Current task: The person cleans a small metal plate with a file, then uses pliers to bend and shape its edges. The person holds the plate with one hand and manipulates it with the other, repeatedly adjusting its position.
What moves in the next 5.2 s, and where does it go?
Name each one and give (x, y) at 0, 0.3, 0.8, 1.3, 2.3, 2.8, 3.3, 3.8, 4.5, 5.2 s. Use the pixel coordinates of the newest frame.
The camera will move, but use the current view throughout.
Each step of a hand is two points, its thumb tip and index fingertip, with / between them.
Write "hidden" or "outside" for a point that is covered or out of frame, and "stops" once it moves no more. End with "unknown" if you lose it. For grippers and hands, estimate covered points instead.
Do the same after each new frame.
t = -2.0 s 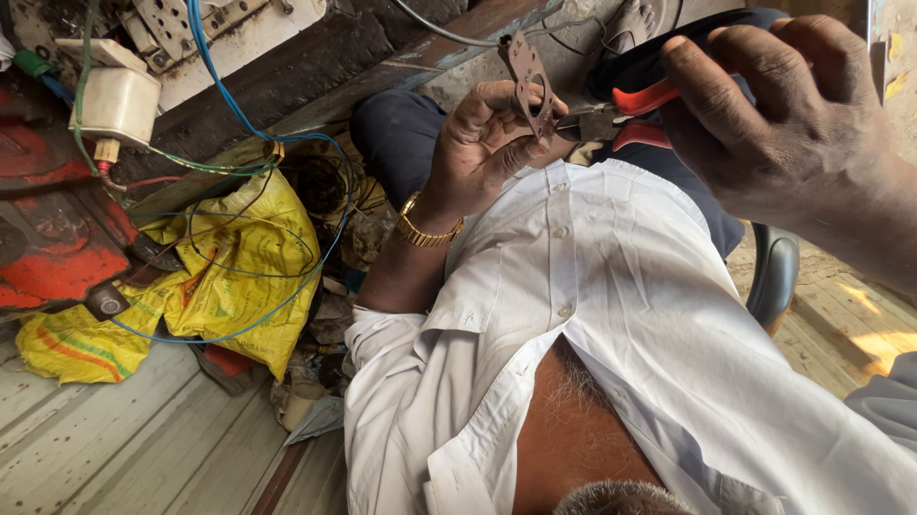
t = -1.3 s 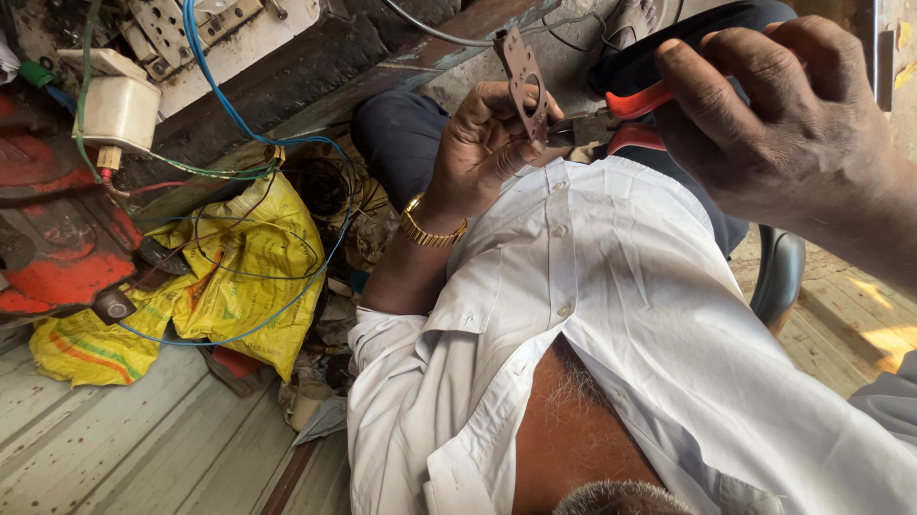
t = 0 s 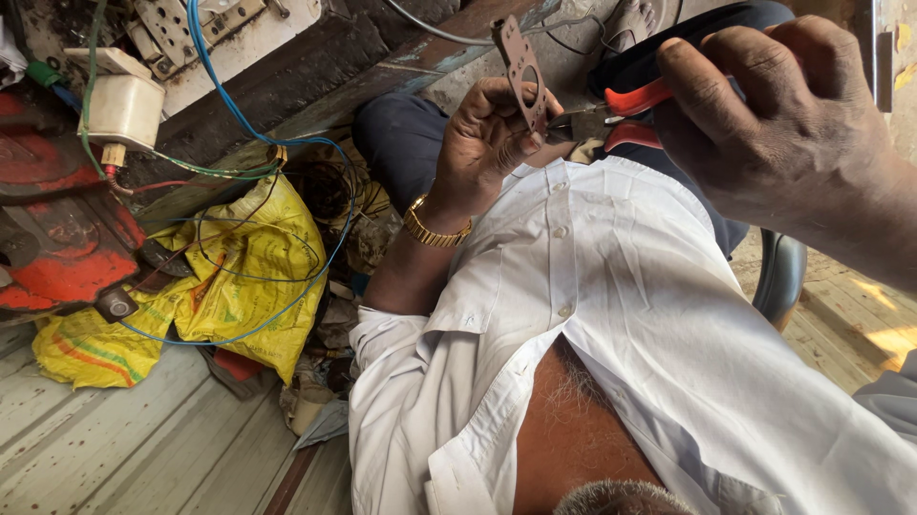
small perforated metal plate: (521, 76) (524, 70) (531, 62) (534, 57) (540, 47) (540, 45) (497, 71) (508, 114) (531, 130) (536, 136)
red-handled pliers: (616, 119) (618, 116) (619, 115) (615, 112) (609, 92) (605, 89) (666, 95) (627, 157) (611, 152) (612, 149)
left hand: (537, 142)/(533, 101) (535, 139)/(534, 98) (537, 134)/(534, 101) (537, 125)/(533, 93) (529, 102)/(537, 83) (526, 99)/(536, 87) (509, 126)/(512, 82) (526, 141)/(521, 96) (541, 144)/(540, 107) (537, 142)/(542, 107)
right hand: (654, 145)/(653, 92) (655, 147)/(655, 98) (654, 141)/(658, 95) (641, 127)/(639, 91) (634, 114)/(652, 61) (637, 91)/(653, 31) (689, 131)/(707, 83) (631, 198)/(629, 166) (614, 194)/(607, 153) (615, 192)/(612, 151)

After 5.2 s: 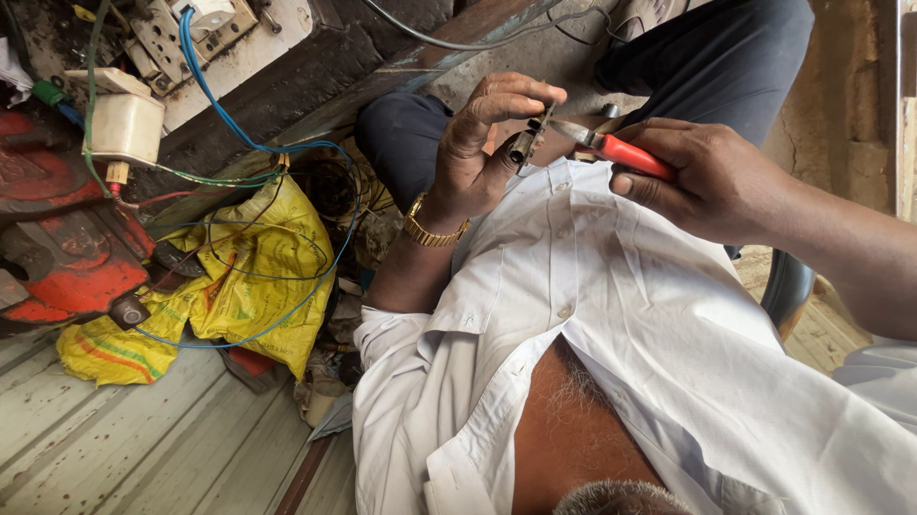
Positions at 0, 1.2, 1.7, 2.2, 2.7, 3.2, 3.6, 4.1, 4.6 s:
small perforated metal plate: (532, 139) (502, 89) (504, 59) (517, 57) stops
red-handled pliers: (610, 147) (611, 147) (632, 102) (620, 96) (618, 96) (616, 99) stops
left hand: (533, 144)/(536, 110) (529, 129)/(519, 98) (521, 121)/(519, 83) (531, 122)/(528, 84) (534, 119)/(534, 83) (535, 120)/(529, 84) (537, 121)/(530, 86) (534, 120)/(528, 85) (527, 114)/(523, 80)
right hand: (614, 192)/(612, 149) (624, 190)/(619, 160) (667, 122)/(679, 87) (663, 114)/(674, 75) (657, 116)/(663, 74) (644, 122)/(664, 65) (649, 121)/(664, 67) (647, 122)/(661, 68) (652, 121)/(665, 79)

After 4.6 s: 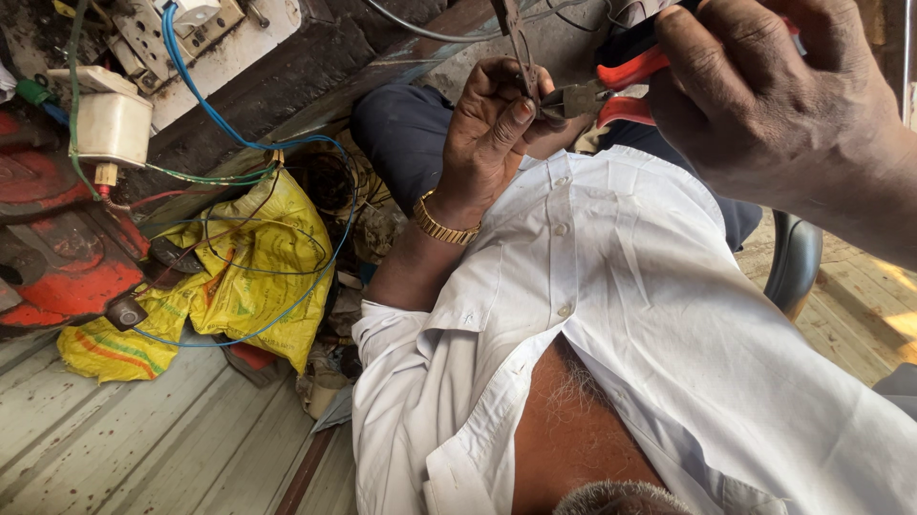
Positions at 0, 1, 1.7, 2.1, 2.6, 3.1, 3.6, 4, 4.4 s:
right hand: (654, 115)/(668, 73) (658, 126)/(667, 86) (657, 123)/(664, 86) (652, 104)/(653, 76) (641, 107)/(639, 65) (642, 92)/(654, 34) (634, 84)/(652, 24) stops

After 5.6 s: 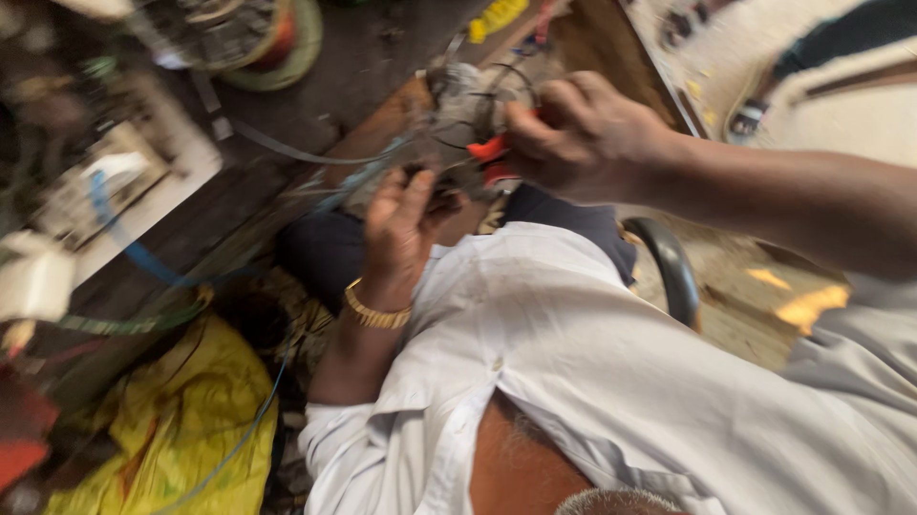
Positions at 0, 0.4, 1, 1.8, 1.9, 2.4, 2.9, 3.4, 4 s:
small perforated metal plate: (427, 150) (438, 121) (514, 150) (611, 144) (627, 133) (647, 130) (625, 135) (612, 126) (616, 125)
red-handled pliers: (486, 160) (507, 155) (577, 185) (670, 183) (690, 173) (709, 172) (690, 174) (676, 161) (674, 152)
left hand: (423, 175)/(430, 164) (438, 165)/(451, 160) (502, 179)/(511, 171) (594, 167)/(603, 167) (607, 157)/(616, 156) (628, 150)/(636, 148) (610, 155)/(620, 151) (607, 136)/(620, 144) (614, 118)/(628, 130)
right hand: (502, 173)/(503, 134) (535, 157)/(530, 137) (597, 187)/(603, 172) (701, 189)/(718, 181) (725, 175)/(739, 173) (748, 170)/(764, 177) (719, 186)/(739, 179) (706, 172)/(714, 159) (698, 165)/(713, 153)

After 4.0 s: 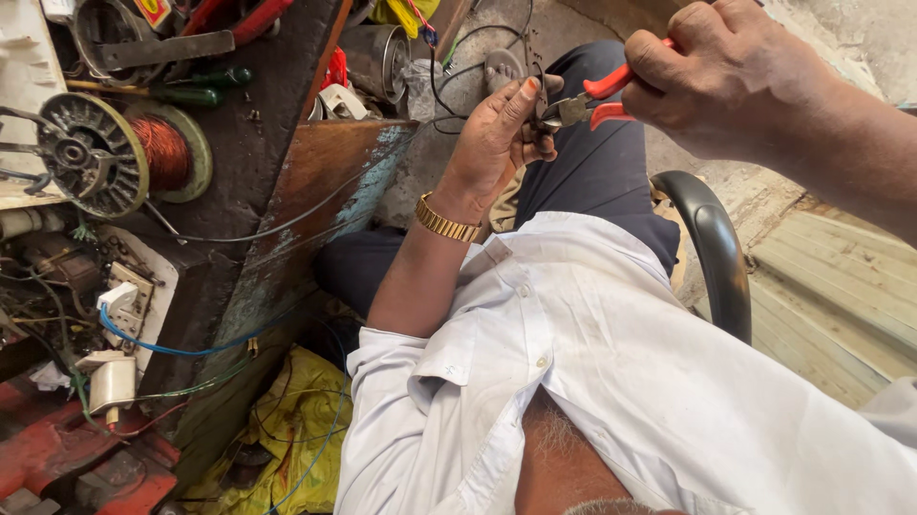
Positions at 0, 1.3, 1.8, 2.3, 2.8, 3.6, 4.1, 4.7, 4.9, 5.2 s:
small perforated metal plate: (540, 86) (513, 77) (456, 77) (437, 94) (414, 108) (361, 132) (348, 141) (380, 127) (395, 130) (403, 130)
red-handled pliers: (598, 102) (573, 92) (565, 98) (550, 99) (528, 91) (526, 110) (483, 174) (528, 122) (521, 117) (521, 114)
left hand: (529, 82)/(562, 82) (511, 72)/(543, 76) (444, 86)/(477, 77) (423, 118)/(460, 100) (405, 123)/(435, 105) (356, 159)/(382, 125) (338, 172)/(376, 139) (374, 163)/(407, 109) (382, 162)/(422, 116) (386, 162)/(433, 118)
right hand: (632, 107)/(647, 86) (606, 89)/(614, 67) (566, 136)/(580, 109) (554, 140)/(560, 115) (545, 117)/(527, 100) (551, 118)/(526, 114) (529, 185)/(492, 178) (532, 167)/(514, 133) (529, 160)/(516, 140) (522, 155)/(519, 146)

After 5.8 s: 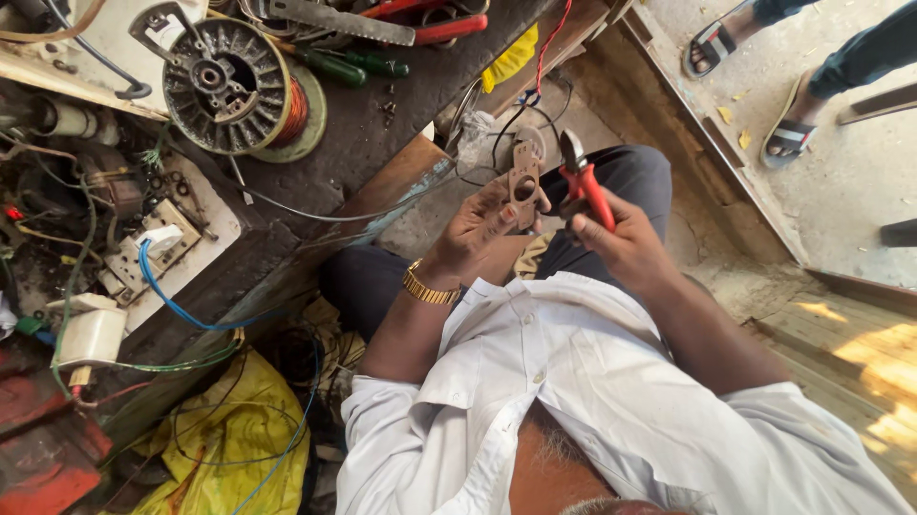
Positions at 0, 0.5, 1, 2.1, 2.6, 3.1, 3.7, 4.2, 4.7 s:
small perforated metal plate: (523, 186) (518, 166) (544, 164) (554, 156) (557, 149) (553, 145) (536, 144) (486, 147) (497, 124)
red-handled pliers: (585, 183) (603, 181) (620, 195) (617, 196) (619, 203) (619, 201) (603, 208) (543, 144) (598, 210)
left hand: (511, 212)/(538, 181) (497, 162)/(534, 154) (517, 171)/(543, 163) (529, 165)/(557, 165) (535, 155)/(564, 141) (529, 151)/(555, 147) (517, 151)/(545, 146) (452, 178)/(473, 163) (474, 130)/(504, 127)
right hand: (575, 221)/(566, 201) (620, 199)/(593, 197) (655, 207)/(611, 207) (653, 209)/(612, 217) (651, 215)/(614, 224) (655, 210)/(613, 219) (635, 219)/(596, 229) (569, 143)/(543, 150) (624, 231)/(592, 237)

